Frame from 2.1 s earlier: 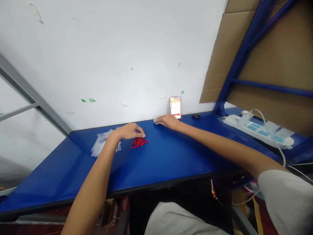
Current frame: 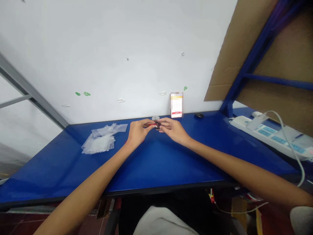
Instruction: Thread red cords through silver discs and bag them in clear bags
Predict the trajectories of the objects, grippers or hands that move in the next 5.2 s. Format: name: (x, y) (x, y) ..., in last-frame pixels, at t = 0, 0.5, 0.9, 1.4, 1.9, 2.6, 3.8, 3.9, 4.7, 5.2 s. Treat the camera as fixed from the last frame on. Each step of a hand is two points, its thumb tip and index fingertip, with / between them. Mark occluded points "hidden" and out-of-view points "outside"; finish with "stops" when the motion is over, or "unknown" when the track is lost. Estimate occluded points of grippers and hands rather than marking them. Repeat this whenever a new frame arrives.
silver disc: (157, 125) (157, 126) (158, 127) (158, 125) (166, 127) hidden hidden hidden hidden hidden
red cord: (155, 124) (154, 125) (156, 126) (159, 125) (169, 126) hidden hidden hidden hidden hidden
left hand: (155, 125)/(156, 124) (153, 126)/(155, 126) (155, 127)/(156, 127) (157, 125)/(158, 125) (150, 125)/(151, 126) (131, 136)/(131, 136) (154, 130)/(156, 129) (153, 130)/(156, 130) (159, 130)/(160, 129) (155, 127)/(156, 125)
right hand: (158, 127)/(156, 122) (158, 125)/(154, 122) (158, 129)/(154, 123) (162, 125)/(160, 127) (171, 123)/(168, 124) (158, 122)/(155, 121) (159, 132)/(157, 125) (160, 132)/(157, 126) (160, 130)/(160, 128) (163, 127)/(162, 122)

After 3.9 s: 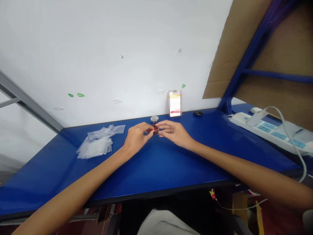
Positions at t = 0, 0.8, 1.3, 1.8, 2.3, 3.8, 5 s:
silver disc: (156, 129) (157, 130) (160, 128) (168, 128) (171, 128) hidden hidden
red cord: (155, 130) (158, 129) (160, 129) (171, 125) hidden hidden hidden
left hand: (152, 131)/(155, 130) (158, 130)/(159, 129) (154, 127)/(155, 126) (143, 125)/(143, 123) (132, 134)/(135, 135) (153, 131)/(156, 131) (154, 131)/(153, 131)
right hand: (159, 132)/(156, 126) (160, 130)/(159, 128) (163, 127)/(161, 122) (170, 126)/(167, 124) (169, 127)/(169, 126) (157, 132)/(153, 126) (155, 132)/(154, 128)

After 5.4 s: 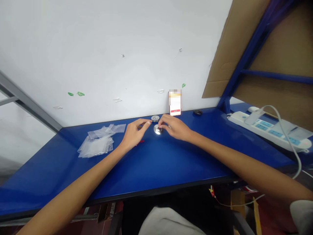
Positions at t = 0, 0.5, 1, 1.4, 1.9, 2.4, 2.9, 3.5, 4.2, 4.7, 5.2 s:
silver disc: (158, 129) (171, 126) (168, 126) hidden hidden hidden hidden hidden hidden hidden hidden
silver disc: hidden hidden hidden hidden (155, 118) (155, 127) (155, 129) (154, 129) stops
red cord: (160, 129) (170, 122) (172, 125) hidden hidden hidden hidden hidden hidden hidden hidden
red cord: hidden hidden hidden hidden (139, 127) (149, 126) (152, 129) stops
left hand: (151, 123)/(154, 124) (142, 120)/(144, 119) (142, 124)/(145, 123) (137, 136)/(138, 137) (139, 129)/(140, 130) (150, 127)/(152, 127) (153, 129)/(154, 129) (152, 130)/(154, 131) (153, 131)/(154, 132) (154, 132)/(154, 133) (154, 131)/(152, 127)
right hand: (161, 126)/(160, 127) (170, 118)/(169, 120) (172, 123)/(171, 124) (165, 121)/(163, 120) (156, 120)/(155, 122) (161, 129)/(155, 127) (159, 131)/(153, 127) (158, 132)/(153, 127) (157, 133)/(152, 129) stops

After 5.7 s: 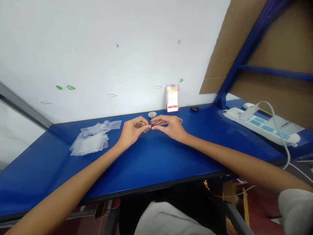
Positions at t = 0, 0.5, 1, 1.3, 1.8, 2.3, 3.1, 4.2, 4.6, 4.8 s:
silver disc: (151, 126) (154, 125) (167, 122) (167, 122) hidden hidden hidden hidden hidden hidden
silver disc: hidden hidden hidden hidden hidden (152, 112) (152, 123) (151, 124) (151, 125) (151, 127)
red cord: (151, 124) (157, 123) (169, 115) hidden hidden hidden hidden hidden hidden hidden
red cord: hidden hidden hidden hidden hidden hidden (136, 120) (143, 125) (142, 123) (147, 127)
left hand: (152, 126)/(149, 127) (148, 121)/(150, 122) (139, 121)/(141, 120) (134, 126)/(134, 128) (131, 134)/(131, 136) (128, 132)/(130, 134) (138, 121)/(138, 120) (147, 124)/(142, 129) (146, 124)/(145, 124) (149, 127)/(149, 127)
right hand: (152, 128)/(150, 123) (158, 122)/(157, 121) (173, 119)/(169, 117) (168, 118)/(166, 116) (154, 119)/(153, 118) (158, 115)/(155, 114) (158, 126)/(152, 122) (158, 127)/(151, 124) (158, 127)/(151, 125) (156, 129)/(149, 126)

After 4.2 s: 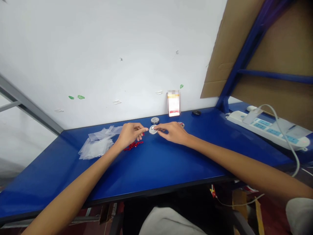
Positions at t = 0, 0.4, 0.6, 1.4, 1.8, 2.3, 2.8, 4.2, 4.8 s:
silver disc: (153, 129) (154, 130) (154, 132) (153, 133) (153, 133) (153, 133) (153, 134) (155, 136) (154, 136)
red cord: (145, 130) (145, 128) (149, 132) (152, 131) (152, 133) (153, 133) (153, 133) (155, 134) (154, 131)
left hand: (149, 129)/(145, 133) (149, 129)/(148, 129) (151, 131)/(152, 132) (151, 131)/(152, 134) (150, 133)/(152, 136) (150, 134)/(152, 136) (151, 135)/(151, 136) (155, 135)/(155, 137) (154, 133)/(154, 133)
right hand: (160, 131)/(153, 129) (160, 132)/(153, 130) (159, 133)/(151, 130) (158, 133)/(151, 129) (158, 134)/(151, 130) (158, 135)/(151, 130) (157, 135)/(150, 130) (156, 132)/(155, 134) (153, 138)/(152, 134)

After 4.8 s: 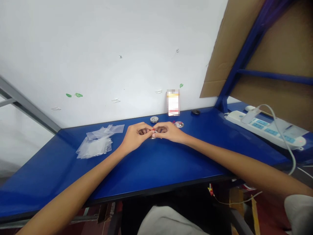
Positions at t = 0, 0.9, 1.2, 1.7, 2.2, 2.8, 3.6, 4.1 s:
silver disc: hidden hidden (154, 119) (153, 124) (152, 133) (152, 131) (155, 128) (168, 126)
red cord: hidden hidden (136, 130) (142, 125) (151, 130) (152, 132) (155, 132) (170, 123)
left hand: (153, 132)/(153, 132) (133, 138)/(132, 139) (136, 131)/(137, 132) (145, 125)/(143, 125) (150, 132)/(152, 134) (151, 133)/(151, 133) (155, 129)/(157, 131) (141, 125)/(142, 126)
right hand: (152, 137)/(151, 133) (161, 125)/(157, 120) (158, 123)/(155, 122) (159, 124)/(155, 124) (157, 131)/(152, 130) (157, 131)/(151, 130) (158, 125)/(157, 127) (168, 117)/(169, 119)

